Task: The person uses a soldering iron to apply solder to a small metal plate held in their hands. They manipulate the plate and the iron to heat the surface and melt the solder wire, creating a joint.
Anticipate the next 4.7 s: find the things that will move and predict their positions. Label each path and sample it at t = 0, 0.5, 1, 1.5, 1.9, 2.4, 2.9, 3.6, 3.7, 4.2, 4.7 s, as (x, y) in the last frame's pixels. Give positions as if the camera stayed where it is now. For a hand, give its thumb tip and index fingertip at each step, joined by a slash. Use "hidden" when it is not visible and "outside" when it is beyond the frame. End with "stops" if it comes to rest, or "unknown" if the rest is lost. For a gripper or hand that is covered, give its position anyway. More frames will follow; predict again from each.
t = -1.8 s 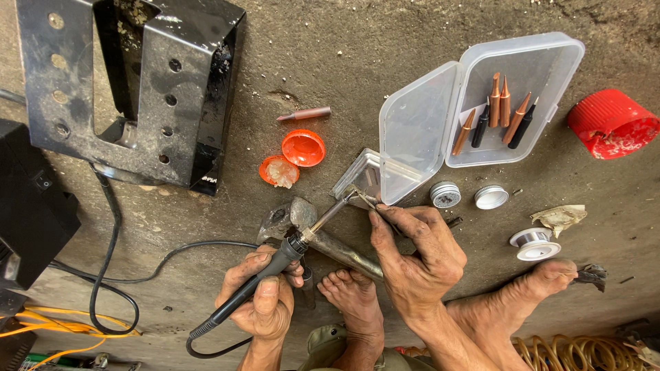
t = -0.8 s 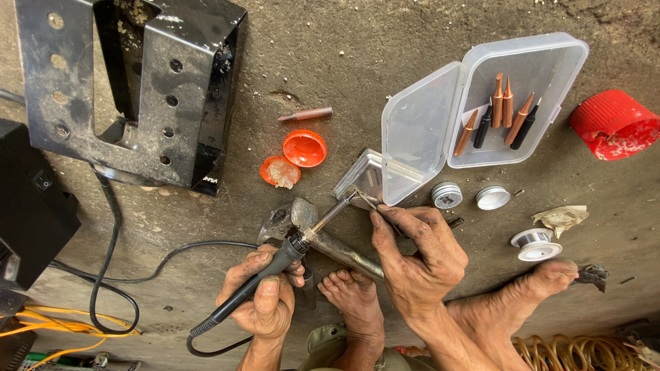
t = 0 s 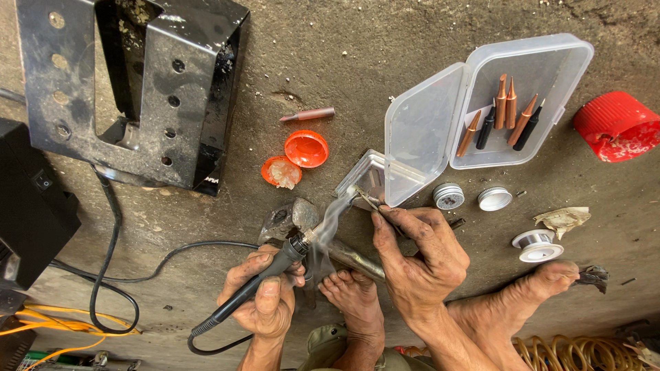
soldering iron with black and grey handle: (277, 265) (277, 264) (278, 265) (278, 264) (277, 264) (247, 312) (249, 298) (253, 292) (253, 292) (254, 282) (250, 256)
short curved piece of solder wire: (382, 213) (381, 213) (382, 212) (381, 212) (381, 212) (381, 212) (382, 212) (382, 212) (382, 212) (404, 223) (384, 219)
left hand: (272, 281)/(267, 262) (272, 283)/(266, 263) (273, 282)/(268, 262) (272, 281)/(267, 262) (272, 281)/(267, 262) (232, 340)/(226, 319) (235, 326)/(228, 305) (241, 318)/(234, 299) (242, 319)/(235, 298) (242, 309)/(238, 286) (226, 273)/(238, 254)
right hand: (379, 215)/(388, 212) (379, 215)/(388, 211) (378, 214)/(388, 211) (378, 214)/(388, 211) (378, 214)/(388, 211) (379, 215)/(388, 212) (379, 214)/(389, 212) (379, 215)/(389, 212) (380, 215)/(389, 213) (399, 226)/(410, 224) (391, 227)/(394, 221)

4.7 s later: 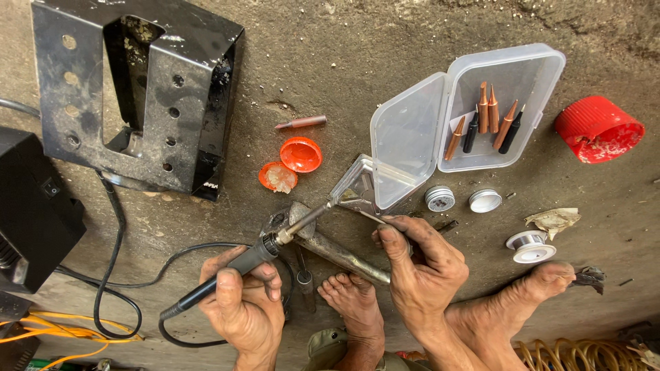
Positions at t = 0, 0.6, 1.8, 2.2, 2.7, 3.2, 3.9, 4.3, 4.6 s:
soldering iron with black and grey handle: (251, 259) (269, 263) (273, 260) stops
left hand: (227, 275)/(239, 257) (258, 282)/(255, 264) stops
right hand: (386, 229)/(389, 223) (380, 217)/(389, 217) stops

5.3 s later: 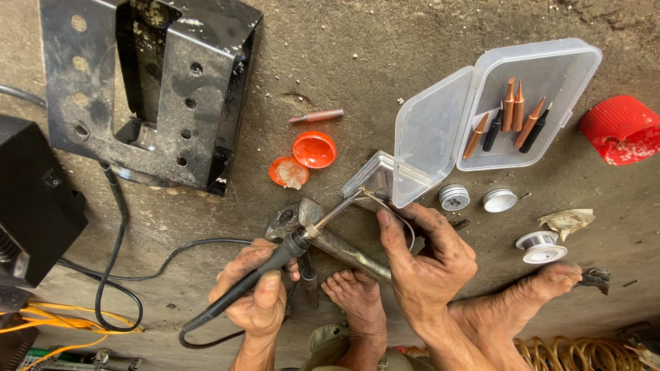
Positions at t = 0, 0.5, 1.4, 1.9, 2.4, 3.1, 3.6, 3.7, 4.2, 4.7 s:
soldering iron with black and grey handle: (279, 258) (284, 268) (279, 258) (272, 255) (265, 261) (265, 254) (264, 245) (265, 244) (265, 249) (265, 250)
left hand: (273, 274)/(268, 255) (280, 285)/(272, 266) (268, 277)/(266, 254) (265, 275)/(257, 253) (261, 280)/(253, 259) (260, 273)/(251, 250) (255, 263)/(251, 241) stops

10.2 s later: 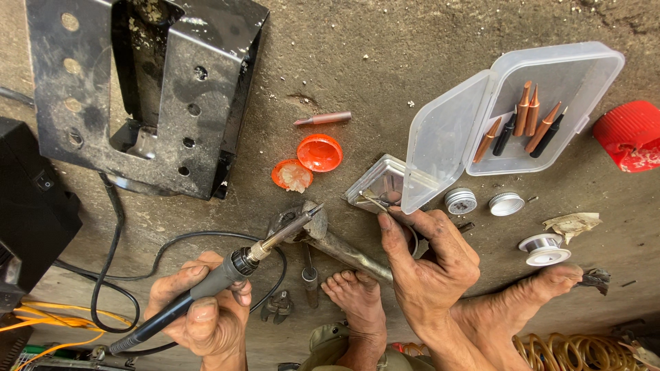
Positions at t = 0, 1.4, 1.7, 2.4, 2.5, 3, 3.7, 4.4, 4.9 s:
soldering iron with black and grey handle: (222, 276) (259, 258) (261, 255) (217, 296) (207, 293) (194, 337) (205, 320) (170, 255) (140, 273)
short curved piece of solder wire: (390, 212) (388, 215) (388, 215) (382, 232) (382, 230) (345, 234) (364, 264) (372, 275) (369, 278)
left hand: (208, 305)/(201, 277) (247, 278)/(242, 254) (249, 275)/(243, 254) (203, 317)/(204, 287) (193, 314)/(194, 286) (183, 347)/(196, 316) (202, 317)/(209, 291) (155, 257)/(182, 245) (167, 276)/(140, 227)
right hand: (386, 215)/(395, 213) (384, 219)/(395, 222) (385, 217)/(394, 219) (382, 239)/(391, 237) (383, 243)/(391, 234) (349, 243)/(355, 236) (366, 283)/(370, 257) (387, 284)/(392, 274) (385, 287)/(392, 276)

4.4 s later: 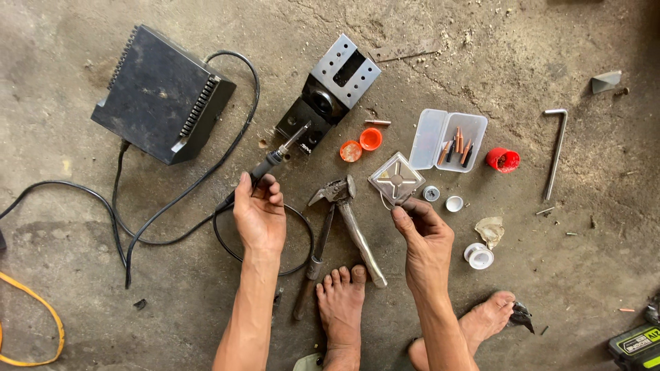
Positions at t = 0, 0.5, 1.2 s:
soldering iron with black and grey handle: (261, 169) (295, 128) (297, 132)
short curved piece of solder wire: (387, 205) (386, 204) (369, 234)
left hand: (241, 175)/(260, 176) (294, 145)/(286, 122) (355, 228)/(360, 224)
right hand: (396, 209)/(399, 206) (396, 208)/(400, 203) (388, 234)/(386, 229)

